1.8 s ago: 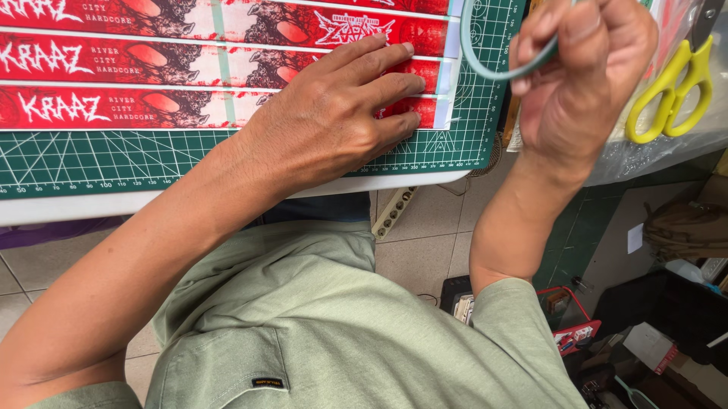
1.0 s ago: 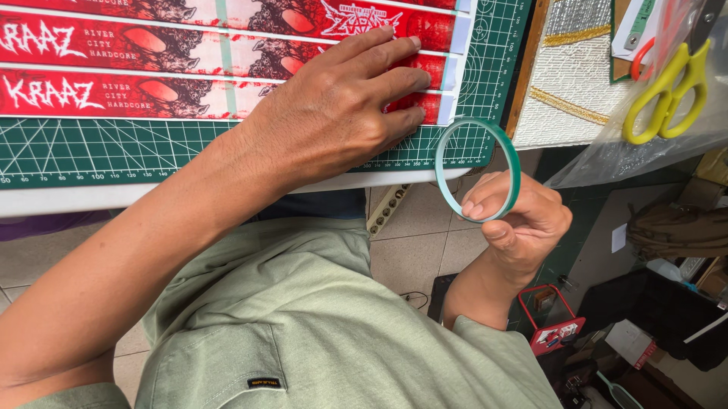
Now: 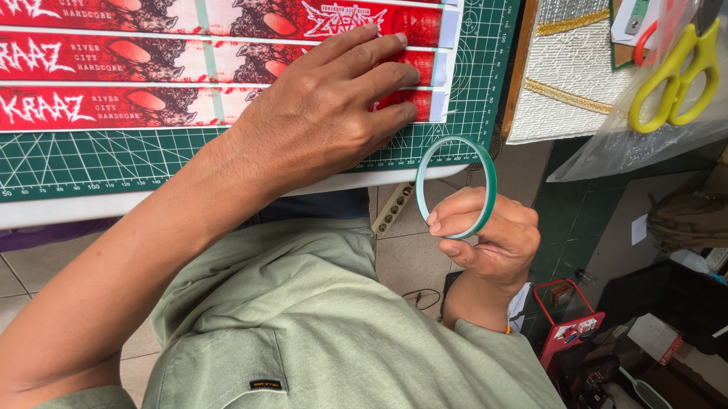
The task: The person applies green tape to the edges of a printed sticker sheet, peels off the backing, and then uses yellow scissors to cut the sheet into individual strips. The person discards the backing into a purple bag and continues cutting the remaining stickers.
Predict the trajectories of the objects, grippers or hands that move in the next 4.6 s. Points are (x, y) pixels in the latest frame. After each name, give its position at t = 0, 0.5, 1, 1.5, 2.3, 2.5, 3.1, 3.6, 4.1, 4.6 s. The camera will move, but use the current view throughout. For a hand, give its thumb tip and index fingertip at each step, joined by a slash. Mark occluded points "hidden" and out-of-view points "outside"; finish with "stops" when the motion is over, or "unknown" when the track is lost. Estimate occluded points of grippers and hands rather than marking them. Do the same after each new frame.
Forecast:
green tape roll: (456, 187) (456, 181) (457, 176) (455, 175) (447, 171) (447, 171) (438, 156) (447, 147) (456, 145) (459, 129)
left hand: (394, 125)/(397, 105) (398, 116)/(404, 98) (392, 105)/(405, 88) (396, 96)/(426, 73) (395, 95)/(419, 65) (401, 119)/(416, 62) (396, 118)/(397, 32) (395, 121)/(412, 19) (403, 126)/(404, 22) (409, 113)/outside
right hand: (437, 246)/(438, 227) (439, 242)/(440, 224) (438, 236)/(442, 221) (435, 233)/(439, 218) (417, 228)/(427, 212) (415, 226)/(424, 212) (405, 216)/(413, 199) (409, 213)/(420, 191) (420, 213)/(429, 190) (422, 202)/(431, 179)

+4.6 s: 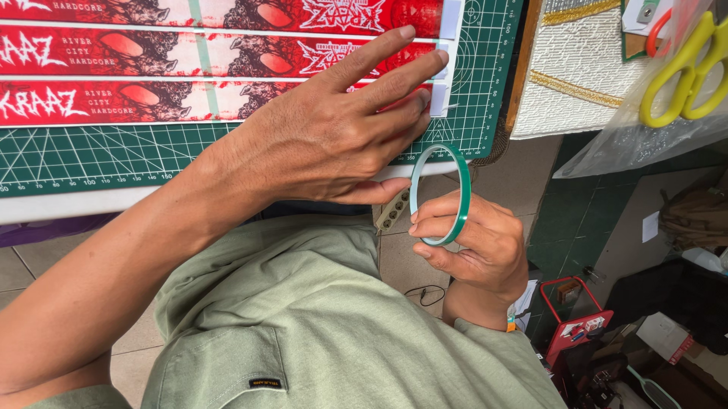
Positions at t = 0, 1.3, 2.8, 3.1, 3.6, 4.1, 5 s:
green tape roll: (440, 194) (438, 269) (371, 318) (356, 287) (342, 271) (346, 274) outside
small green-handled scissors: hidden hidden (502, 81) (546, 187) (476, 212) (433, 201) (477, 130)
left hand: (401, 186)/(404, 102) (401, 256)/(427, 202) (398, 337)/(390, 325) (390, 322)/(383, 310) (380, 313)/(372, 301) (383, 314)/(376, 302) outside
right hand: (411, 250)/(418, 231) (410, 300)/(417, 283) (527, 104)/(541, 51) (554, 196)/(573, 158) (483, 210)/(473, 181) (458, 185)/(445, 175) (504, 123)/(537, 133)

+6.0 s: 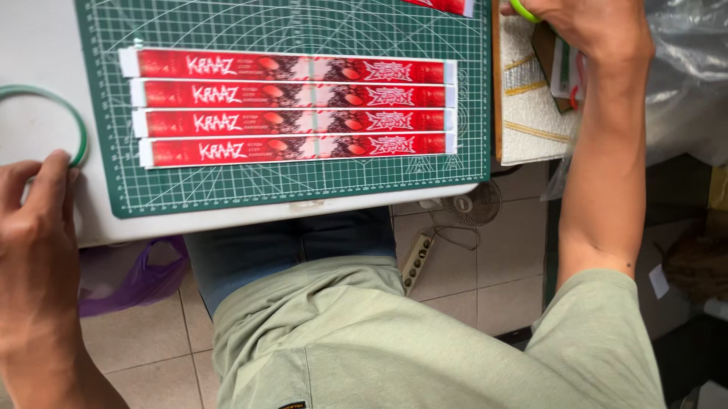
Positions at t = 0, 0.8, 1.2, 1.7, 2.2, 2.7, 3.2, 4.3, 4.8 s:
green tape roll: (34, 131) (59, 120) stops
small green-handled scissors: (523, 8) hidden hidden hidden (537, 21) stops
left hand: (62, 200)/(52, 183) (400, 192)/(388, 141) (460, 193)/(443, 112) (471, 195)/(452, 110) (467, 197)/(445, 113) (452, 202)/(431, 121) (455, 202)/(432, 120) (184, 150)/(140, 112) (165, 213)/(98, 131)
right hand: (514, 6)/(527, 8) (505, 107)/(502, 105) (475, 154)/(474, 128) (479, 158)/(478, 130) (477, 112)/(471, 89) (488, 102)/(476, 82) (471, 97)/(458, 71) (377, 97)/(365, 76) (142, 70)/(102, 52)

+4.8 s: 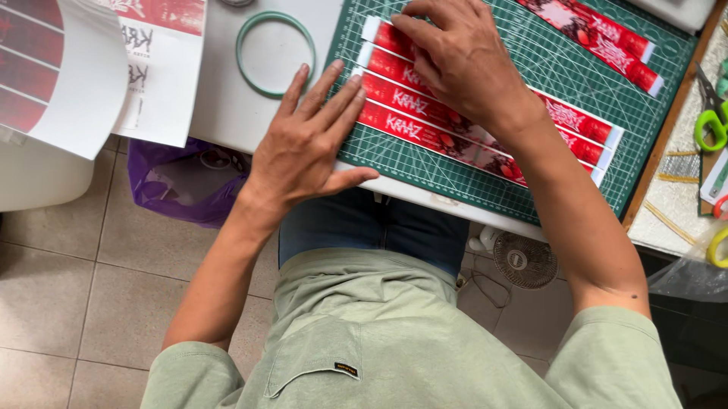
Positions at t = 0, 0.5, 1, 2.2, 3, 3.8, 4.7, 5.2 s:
red printed KRAAZ strip sheet with white backing: (483, 111) (483, 111) (483, 111) (483, 111) (483, 111) (492, 119) (509, 126) (576, 136)
left hand: (382, 178)/(359, 87) (360, 160)/(338, 69) (265, 111)/(270, 130) (286, 119)/(348, 125) (297, 110)/(349, 109) (415, 67)/(411, 75) (529, 65)/(516, 72) outside
right hand: (418, 52)/(403, 26) (401, 15)/outside unknown

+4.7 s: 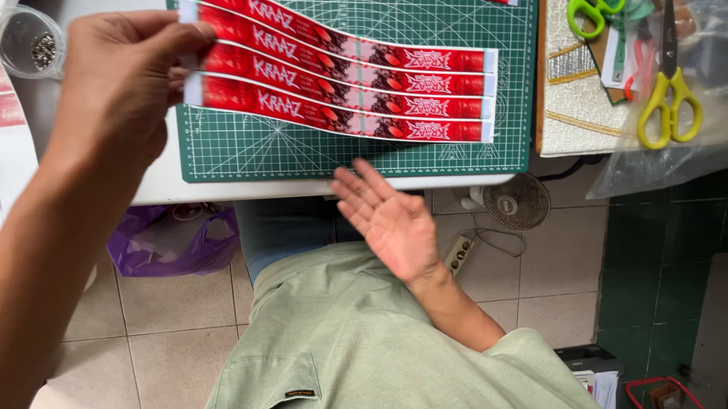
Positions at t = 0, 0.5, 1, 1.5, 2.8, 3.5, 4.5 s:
red printed KRAAZ strip sheet with white backing: (347, 82) (372, 70) (363, 54) (338, 45) (317, 19) outside (336, 49)
left hand: (206, 28)/(214, 39) outside outside outside outside unknown
right hand: (406, 195)/(355, 159) (504, 155)/(448, 123) (538, 141)/(498, 113) (568, 117)/(498, 91) outside outside (567, 77)/(560, 67)

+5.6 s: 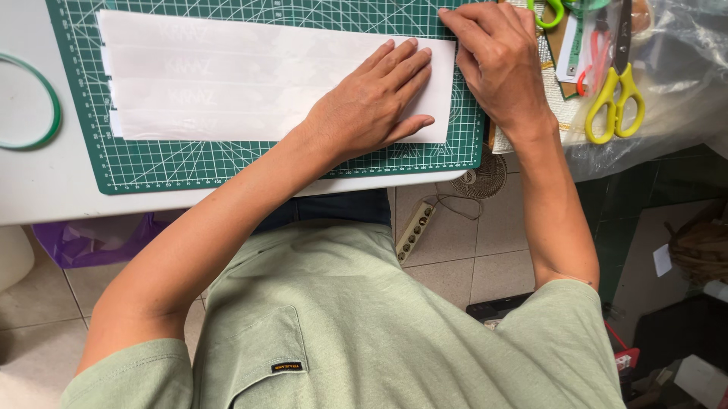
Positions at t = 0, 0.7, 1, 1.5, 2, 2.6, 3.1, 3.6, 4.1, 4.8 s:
left hand: (433, 120)/(422, 64) (430, 112)/(417, 57) (430, 112)/(418, 57) (420, 95)/(419, 54) (415, 118)/(416, 60) (414, 133)/(417, 59) (417, 135)/(417, 61) (416, 136)/(415, 61) (415, 132)/(416, 58) (403, 73)/(420, 47)
right hand: (464, 39)/(447, 20) (457, 34)/(438, 21) (458, 36)/(434, 20) (451, 54)/(423, 26) (455, 125)/(441, 107) (429, 161)/(434, 146) (429, 141)/(434, 136) (428, 131)/(432, 123) (427, 163)/(428, 140) (424, 152)/(427, 136)

